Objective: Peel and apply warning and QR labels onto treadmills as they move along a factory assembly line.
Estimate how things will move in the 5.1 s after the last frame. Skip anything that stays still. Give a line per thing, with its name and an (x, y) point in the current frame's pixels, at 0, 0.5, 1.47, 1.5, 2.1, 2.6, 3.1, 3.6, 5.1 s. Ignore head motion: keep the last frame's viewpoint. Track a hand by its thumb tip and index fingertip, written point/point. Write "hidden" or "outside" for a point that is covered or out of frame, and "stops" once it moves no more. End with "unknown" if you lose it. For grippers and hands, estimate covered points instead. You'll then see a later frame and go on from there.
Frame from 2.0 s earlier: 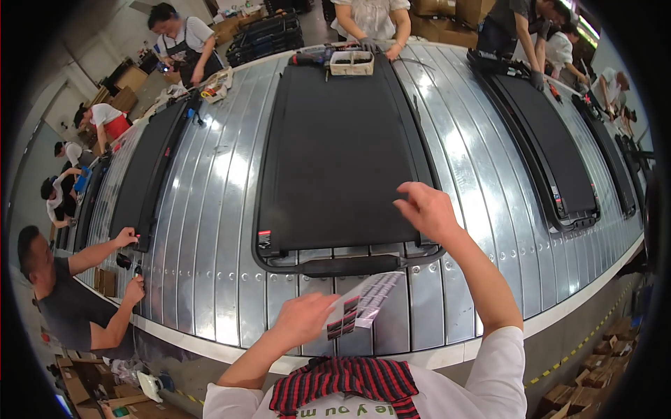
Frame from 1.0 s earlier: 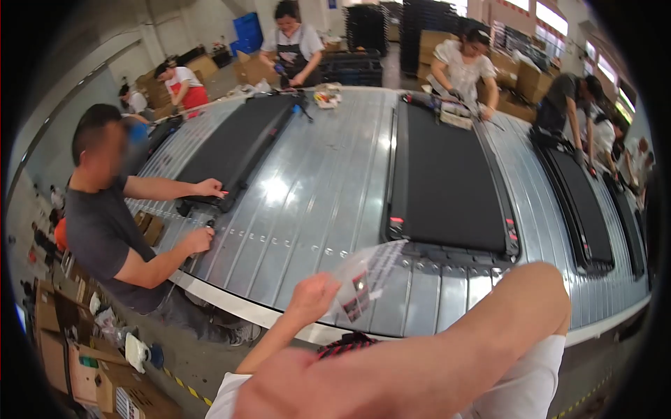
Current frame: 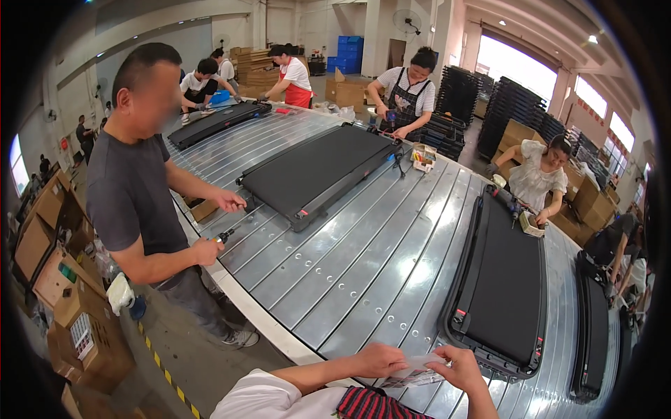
white sheets of warning and QR labels: (416, 371) (397, 371) (474, 392) (475, 392) (469, 367) (453, 371) (455, 367) (440, 361) (487, 378)
left hand: (406, 368)/(397, 364) (398, 373)/(395, 367) (461, 386)/(458, 367) (463, 387)/(460, 366) (440, 378)/(439, 370) (452, 371)/(450, 368) (456, 370)/(456, 358) (440, 371)/(445, 350) (488, 373)/(482, 371)
right hand: (429, 365)/(435, 356) (413, 365)/(417, 360) (499, 378)/(499, 375) (500, 378)/(500, 375) (507, 348)/(503, 349) (457, 382)/(460, 368) (472, 379)/(482, 367) (450, 378)/(451, 369) (503, 387)/(508, 380)

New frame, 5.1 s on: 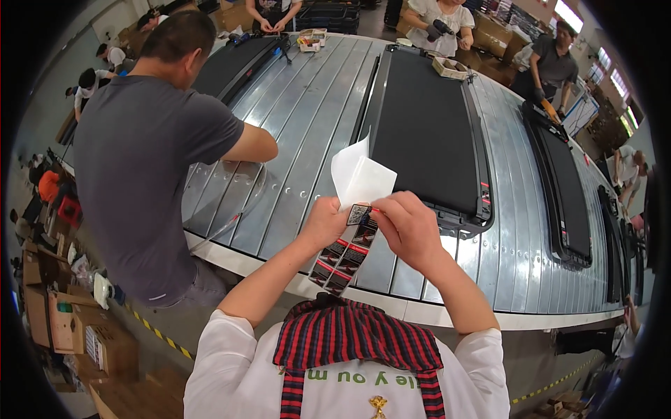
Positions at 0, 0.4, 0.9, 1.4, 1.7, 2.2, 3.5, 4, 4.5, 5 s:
white sheets of warning and QR labels: (354, 212) (350, 201) (326, 212) (352, 217) (336, 222) (327, 222) (332, 194) stops
blue and white QR label: (358, 215) (344, 206) (359, 196) (389, 152) (374, 166) (378, 180) (363, 153) stops
left hand: (360, 207)/(360, 208) (357, 203)/(355, 200) (333, 201)/(334, 204) (328, 223)/(337, 217) (325, 229)/(331, 227) (318, 217)/(319, 217) (342, 181)/(345, 179) (343, 178)/(352, 172) (347, 176)/(358, 170) (345, 177)/(348, 175)
right hand: (375, 219)/(377, 208) (365, 207)/(364, 200) (382, 216)/(383, 214) (389, 208)/(406, 179) (374, 212)/(386, 189) (371, 217)/(380, 203) (370, 164)/(372, 167) (374, 166)/(373, 169) (375, 166)/(374, 170) (375, 164)/(382, 158)

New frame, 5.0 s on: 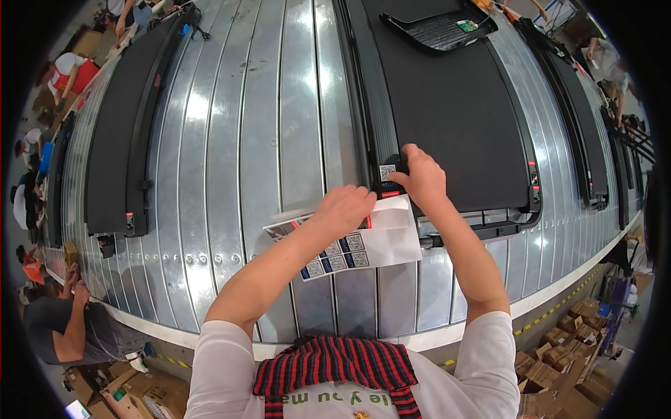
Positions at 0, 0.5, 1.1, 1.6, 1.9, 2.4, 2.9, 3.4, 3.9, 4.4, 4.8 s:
white sheets of warning and QR labels: (351, 241) (319, 307) (258, 353) (245, 366) (229, 379) (181, 390) (160, 378) (130, 354) (107, 336) (130, 335) (123, 342)
red and black warning label: hidden hidden hidden hidden hidden hidden hidden (132, 359) (123, 343) (116, 328) (117, 341)
left hand: (362, 208)/(366, 202) (283, 324)/(292, 310) (246, 383)/(246, 376) (230, 391)/(223, 380) (226, 401)/(217, 392) (187, 400)/(176, 394) (167, 389)/(157, 383) (124, 365)/(128, 355) (94, 349)/(91, 329) (107, 337)/(111, 328) (109, 347)/(112, 335)
right hand: (399, 169)/(407, 158) (389, 176)/(388, 158) unknown

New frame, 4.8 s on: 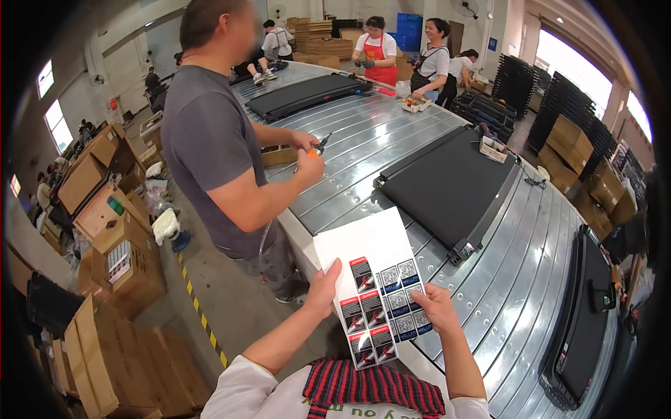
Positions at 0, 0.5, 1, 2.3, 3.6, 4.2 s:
white sheets of warning and QR labels: (374, 285) (367, 290) (381, 278) (460, 284) (454, 271) (439, 271)
red and black warning label: (363, 274) (360, 284) (369, 274) (452, 319) (458, 260) (472, 271)
left hand: (338, 261)/(347, 260) (343, 281)/(348, 277) (351, 268)/(360, 266) (465, 274)/(463, 282) (453, 273)/(458, 270) (448, 262)/(444, 265)
right hand: (413, 294)/(407, 292) (405, 295)/(401, 294) (436, 275)/(421, 278) (469, 284)/(473, 281) (469, 266)/(473, 263) (476, 283)/(478, 281)

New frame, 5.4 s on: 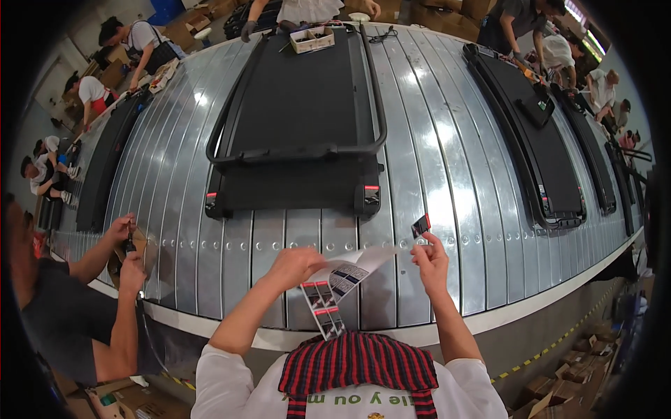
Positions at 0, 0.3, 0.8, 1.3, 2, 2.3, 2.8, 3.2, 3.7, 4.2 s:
white sheets of warning and QR labels: (344, 280) (343, 267) (358, 231) (358, 228) (355, 232) (356, 232) (356, 229) (355, 229) (354, 232) (336, 250)
red and black warning label: (420, 225) (404, 205) (371, 180) (371, 179) (372, 179) (372, 179) (372, 179) (373, 178) stops
left hand: (325, 267)/(324, 261) (333, 251)/(331, 247) (344, 208)/(353, 200) (344, 203)/(356, 193) (350, 209)/(365, 204) (349, 209)/(363, 203) (351, 205)/(360, 194) (355, 205)/(361, 190) (357, 206)/(365, 193) (312, 248)/(318, 243)
right hand: (414, 249)/(422, 235) (413, 208)/(413, 208) (378, 178)/(379, 179) (376, 177)/(377, 180) (378, 176)/(378, 179) (378, 176)/(379, 178) (378, 178)/(379, 180) (378, 178)/(379, 179) (378, 179)/(382, 182) (371, 173)/(385, 177)

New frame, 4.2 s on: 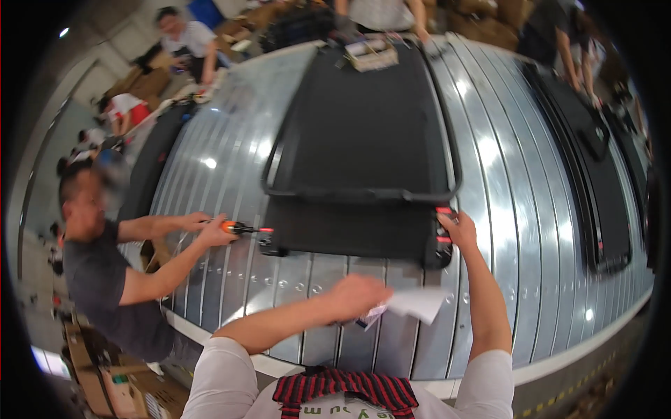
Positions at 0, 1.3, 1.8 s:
white sheets of warning and QR labels: (401, 305) (201, 415) (163, 405)
left hand: (376, 301)/(383, 296) outside (169, 418)/outside
right hand: (439, 217)/(452, 220) (246, 402)/(247, 398) (212, 382)/(216, 377)

